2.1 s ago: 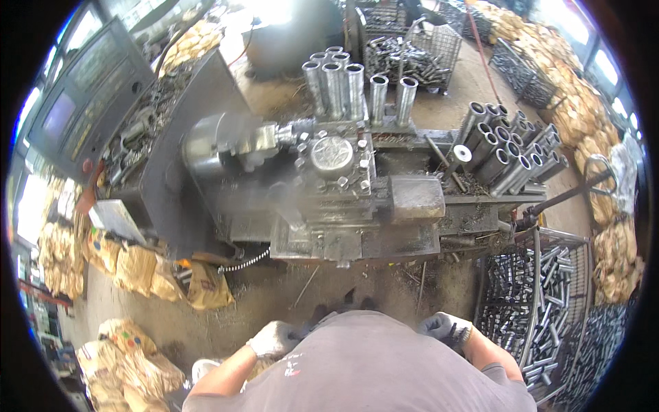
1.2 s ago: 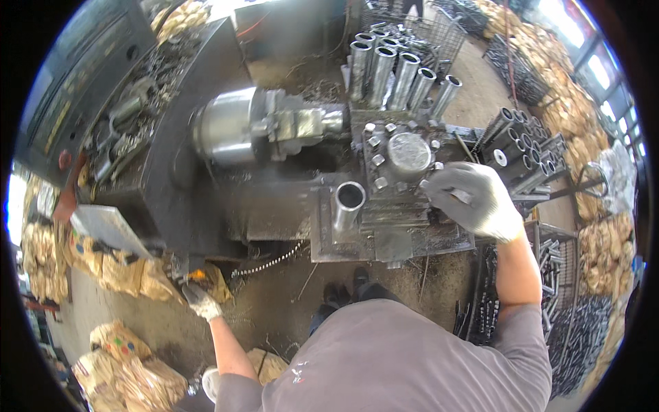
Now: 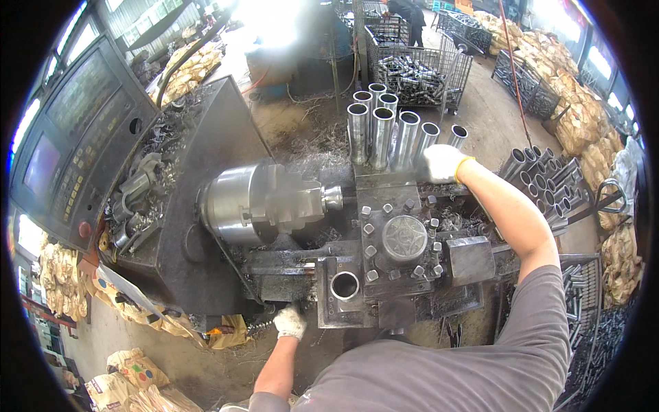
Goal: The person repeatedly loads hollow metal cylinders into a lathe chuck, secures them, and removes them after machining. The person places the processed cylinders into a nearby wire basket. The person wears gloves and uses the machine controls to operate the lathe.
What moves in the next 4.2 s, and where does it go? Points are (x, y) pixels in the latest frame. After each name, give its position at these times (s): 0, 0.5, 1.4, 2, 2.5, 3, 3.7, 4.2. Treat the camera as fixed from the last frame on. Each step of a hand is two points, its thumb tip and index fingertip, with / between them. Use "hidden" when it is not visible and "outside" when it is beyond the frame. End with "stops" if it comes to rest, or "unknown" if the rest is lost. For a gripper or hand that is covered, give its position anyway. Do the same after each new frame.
hollow steel cylinder: (332, 198) (328, 194) (331, 200) (352, 175) (327, 319) (394, 322) (404, 313) (404, 313)
hollow steel cylinder: (345, 287) (345, 287) (345, 287) (345, 287) (345, 287) (345, 287) (266, 310) (304, 325)
steel split sleeve half: hidden hidden hidden (378, 185) (332, 327) (307, 308) (259, 324) (293, 316)
steel split sleeve half: hidden hidden hidden (381, 165) (340, 319) (337, 322) (336, 305) (306, 306)
left hand: (302, 310)/(292, 300) (263, 212)/(245, 171) (258, 211)/(242, 172) (274, 229)/(241, 185) (327, 308)/(323, 302) (327, 315)/(302, 283) (238, 301)/(247, 290) (269, 317)/(287, 296)
right hand: (425, 175)/(427, 174) (338, 216)/(340, 212) (341, 214)/(336, 208) (394, 198)/(395, 160) (339, 350)/(347, 332) (379, 324)/(378, 310) (346, 320)/(344, 304) (296, 341)/(315, 321)

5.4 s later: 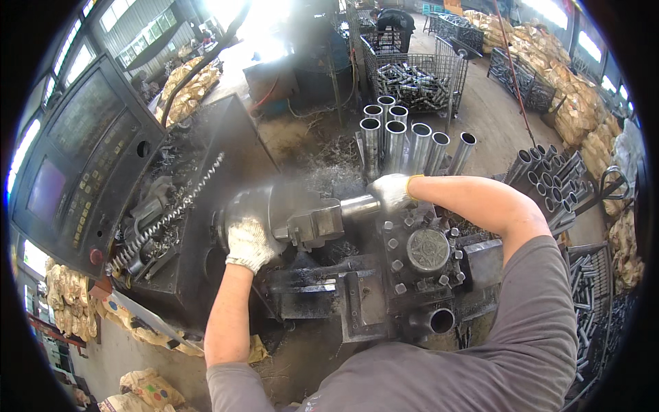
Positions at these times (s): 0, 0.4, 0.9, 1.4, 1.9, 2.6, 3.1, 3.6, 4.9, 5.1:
hollow steel cylinder: (430, 321) (430, 321) (430, 321) (430, 321) (430, 321) (430, 321) (430, 321) outside hidden hidden
long spiral metal shaving: (170, 214) (177, 239) (214, 178) hidden hidden hidden hidden hidden hidden hidden
left hand: (285, 239)/(265, 189) (271, 224)/(271, 186) (199, 178)/(200, 169) (240, 338)/(253, 341) (222, 349)/(230, 354) (127, 229)/(112, 212) (315, 377)/(314, 372) outside outside outside
right hand: (388, 215)/(380, 201) (372, 227)/(368, 208) (376, 226)/(385, 218) (364, 231)/(365, 224) (370, 209)/(368, 177) (495, 277)/(495, 255) (466, 321)/(463, 283) outside/(336, 406) unknown

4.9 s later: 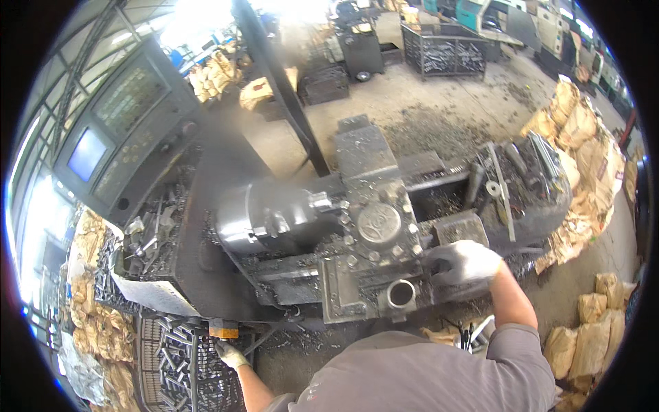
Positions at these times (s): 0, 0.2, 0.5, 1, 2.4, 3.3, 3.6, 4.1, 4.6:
hollow steel cylinder: (396, 297) (396, 297) (396, 297) (396, 297) (396, 297) (396, 297) (398, 290) (307, 317) (278, 242)
hollow steel cylinder: (322, 202) (322, 202) (322, 202) (337, 192) (336, 294) hidden hidden hidden hidden
steel split sleeve half: hidden hidden hidden hidden (339, 305) (312, 326) (317, 334) (301, 312) (287, 251)
steel split sleeve half: hidden hidden hidden hidden (348, 300) (349, 295) (349, 295) (352, 292) (296, 244)
left hand: (223, 335)/(222, 334) (255, 317)/(253, 314) (275, 223)/(251, 196) (272, 204)/(254, 179) (339, 282)/(342, 274) (295, 306)/(319, 303) (307, 317)/(327, 319) (291, 285)/(313, 289) (261, 270)/(269, 238)
right hand: (437, 281)/(433, 260) (446, 221)/(442, 206) (400, 186)/(396, 173) (348, 209)/(346, 197) (339, 327)/(350, 318) (452, 323)/(465, 297) (400, 309)/(405, 287) (353, 302)/(361, 288) (294, 276)/(304, 238)

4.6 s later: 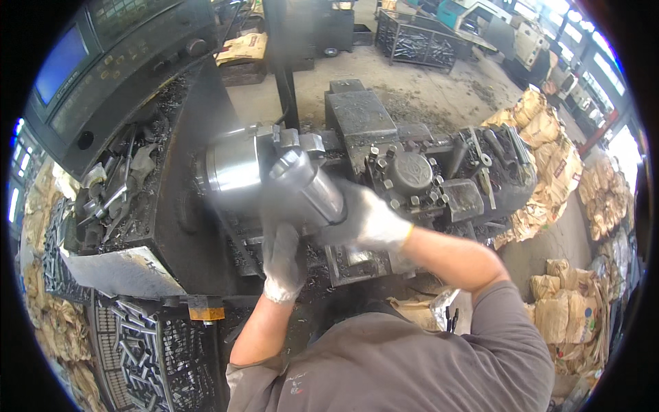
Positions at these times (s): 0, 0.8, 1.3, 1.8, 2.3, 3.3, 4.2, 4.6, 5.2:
hollow steel cylinder: (309, 187) (330, 155) (335, 152) (337, 150) (337, 150) hidden hidden hidden hidden
left hand: (288, 222)/(287, 186) (202, 335)/(214, 331) (205, 320)/(211, 319) (169, 228)/(154, 209) (179, 97)/(158, 70) outside outside outside/(425, 411) outside
right hand: (322, 231)/(324, 189) (343, 172)/(335, 154) (341, 158)/(337, 145) (394, 235)/(377, 208) (425, 258)/(408, 239) (335, 345)/(337, 342) outside outside outside

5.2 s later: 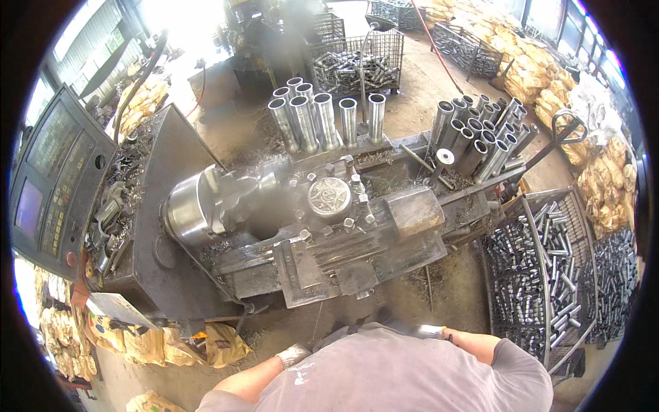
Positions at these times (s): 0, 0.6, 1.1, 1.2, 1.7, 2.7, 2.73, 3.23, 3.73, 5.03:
hollow steel cylinder: (278, 175) (278, 175) (278, 175) (278, 175) (278, 175) (269, 184) (266, 187) (282, 174) (267, 307) (347, 274)
hollow steel cylinder: (325, 122) (325, 122) (325, 122) (325, 122) (325, 122) (207, 206) (208, 222) (299, 266) (287, 263) (241, 277)
steel split sleeve half: hidden hidden hidden hidden hidden hidden hidden (289, 176) (280, 315) (237, 294)
steel split sleeve half: hidden hidden hidden hidden hidden hidden hidden (286, 167) (279, 300) (300, 292)
curly metal shaving clump: hidden hidden (299, 202) (300, 198) (215, 124) hidden hidden hidden hidden hidden
left hand: (315, 358)/(314, 355) (268, 351)/(275, 356) (201, 346)/(203, 347) (203, 348)/(203, 348) (241, 316)/(241, 312) (229, 212)/(217, 202) (235, 217)/(223, 206) (312, 264)/(301, 252) (278, 305)/(281, 288) (216, 271)/(226, 262)
right hand: (414, 338)/(411, 341) (436, 274)/(436, 271) (296, 191)/(300, 174) (302, 189)/(293, 188) (263, 132)/(255, 124) (276, 200)/(277, 186) (277, 203)/(278, 191) (308, 167)/(304, 156) (293, 328)/(282, 285) (304, 294)/(304, 284)

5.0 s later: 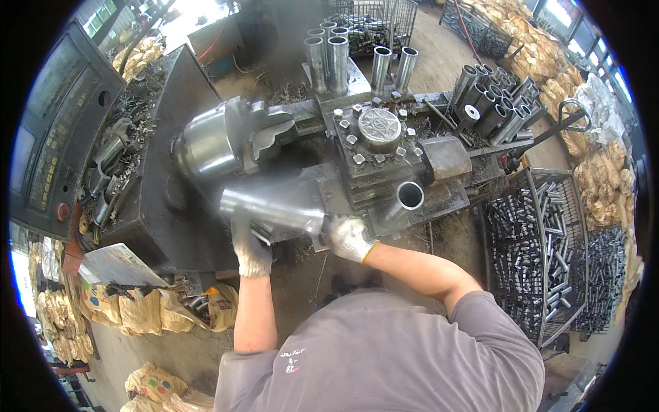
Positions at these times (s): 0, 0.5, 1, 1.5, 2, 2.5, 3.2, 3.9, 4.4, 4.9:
hollow steel cylinder: (403, 202) (403, 202) (403, 202) (403, 202) (403, 202) (403, 202) (384, 230) outside outside outside
hollow steel cylinder: (272, 211) (315, 203) (311, 111) (313, 123) (303, 118) (303, 118) (303, 118) hidden hidden hidden
steel split sleeve half: (262, 233) (299, 200) (314, 118) (305, 132) hidden hidden hidden hidden hidden hidden
steel split sleeve half: (324, 235) (314, 190) (312, 108) (303, 122) hidden hidden hidden hidden hidden hidden
left hand: (240, 206)/(250, 197) (255, 201)/(295, 172) (271, 252)/(270, 249) (202, 313)/(211, 309) (191, 305)/(185, 309) (85, 180)/(67, 172) (354, 387)/(352, 387) (464, 382)/(460, 378) (509, 394)/(513, 386) outside/(457, 411)
right hand: (328, 237)/(329, 226) (305, 228)/(320, 202) (337, 112)/(325, 102) (333, 133)/(337, 122) (349, 94)/(344, 76) (468, 175)/(463, 157) (373, 235)/(369, 221) outside outside outside

